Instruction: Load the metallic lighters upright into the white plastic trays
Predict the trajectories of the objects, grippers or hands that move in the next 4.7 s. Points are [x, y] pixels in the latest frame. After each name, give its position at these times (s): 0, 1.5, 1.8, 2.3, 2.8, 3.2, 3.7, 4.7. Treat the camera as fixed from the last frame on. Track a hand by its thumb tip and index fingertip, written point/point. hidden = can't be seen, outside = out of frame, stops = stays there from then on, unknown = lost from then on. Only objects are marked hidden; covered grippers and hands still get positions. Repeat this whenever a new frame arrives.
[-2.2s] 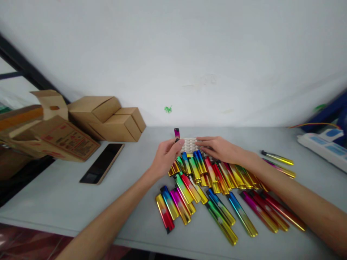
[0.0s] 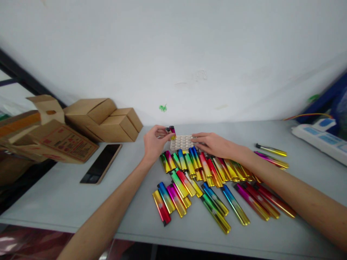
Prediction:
green and gold lighter: [165, 162] [165, 163] [164, 162] [153, 158] [165, 139] [166, 143] [167, 142] [168, 135]
left hand: [175, 133]/[166, 130] [169, 161]/[162, 155] [167, 159]/[161, 153] [162, 156]/[153, 156] [171, 130]/[173, 137] [170, 133]/[166, 148] [169, 131]/[168, 147] [173, 136]/[166, 132]

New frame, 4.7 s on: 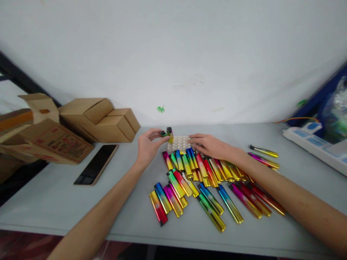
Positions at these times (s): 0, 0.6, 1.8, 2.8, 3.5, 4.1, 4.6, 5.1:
magenta and gold lighter: [168, 160] [168, 160] [162, 160] [162, 143] [154, 138] [159, 142] [160, 136] [166, 135]
left hand: [171, 137]/[163, 133] [175, 139]/[168, 138] [171, 159]/[165, 152] [167, 131]/[170, 134] [164, 132]/[158, 144] [165, 138]/[160, 147] [165, 130]/[165, 131] [169, 137]/[164, 133]

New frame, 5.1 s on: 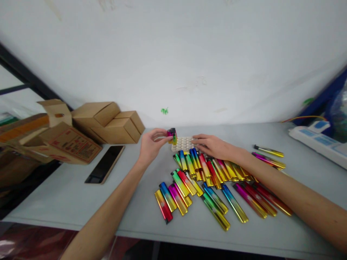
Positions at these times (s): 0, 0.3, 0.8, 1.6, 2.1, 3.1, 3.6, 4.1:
green and gold lighter: [181, 183] [181, 183] [181, 183] [181, 184] [170, 166] [170, 141] [167, 140] [165, 142]
left hand: [174, 138]/[168, 133] [174, 141]/[170, 138] [176, 143]/[173, 139] [179, 183]/[176, 172] [171, 163]/[172, 159] [174, 139]/[176, 136] [177, 137]/[174, 145] [177, 140]/[173, 148]

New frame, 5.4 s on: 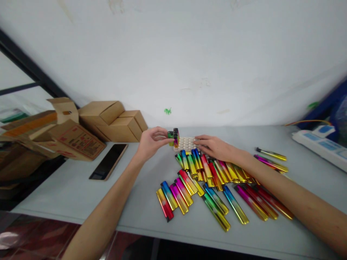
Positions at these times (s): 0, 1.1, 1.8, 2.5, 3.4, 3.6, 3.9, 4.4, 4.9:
blue and gold lighter: [185, 160] [185, 160] [184, 159] [178, 139] [170, 141] [169, 141] [169, 141] [164, 127] [186, 131]
left hand: [174, 141]/[168, 135] [173, 134]/[161, 144] [189, 153]/[182, 159] [185, 141]/[180, 135] [184, 139]/[175, 143] [182, 139]/[175, 143] [182, 138]/[175, 144] [169, 125]/[168, 124] [188, 130]/[185, 127]

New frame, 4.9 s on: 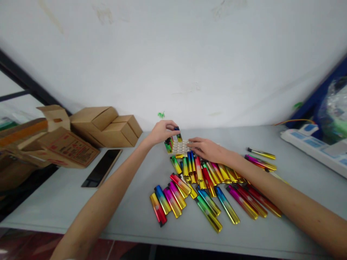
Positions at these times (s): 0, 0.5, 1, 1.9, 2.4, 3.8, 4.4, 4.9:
green and gold lighter: [176, 165] [176, 165] [176, 165] [175, 162] [168, 150] [167, 151] [161, 134] [172, 138]
left hand: [181, 133]/[178, 130] [177, 136]/[175, 133] [176, 138]/[175, 135] [179, 159]/[169, 169] [172, 147]/[168, 148] [174, 148]/[168, 158] [164, 131]/[164, 131] [178, 133]/[176, 130]

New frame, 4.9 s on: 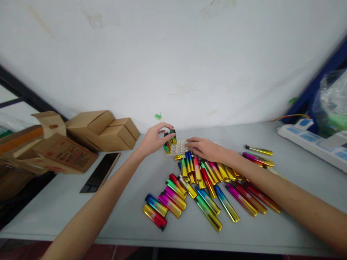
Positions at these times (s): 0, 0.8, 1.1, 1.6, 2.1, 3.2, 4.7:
green and gold lighter: [184, 167] [184, 167] [184, 167] [184, 167] [184, 167] [171, 153] [162, 147]
left hand: [175, 134]/[173, 131] [175, 138]/[172, 136] [175, 138]/[174, 135] [181, 142]/[178, 140] [185, 161]/[178, 171] [175, 147]/[177, 147] [162, 140]/[171, 142]

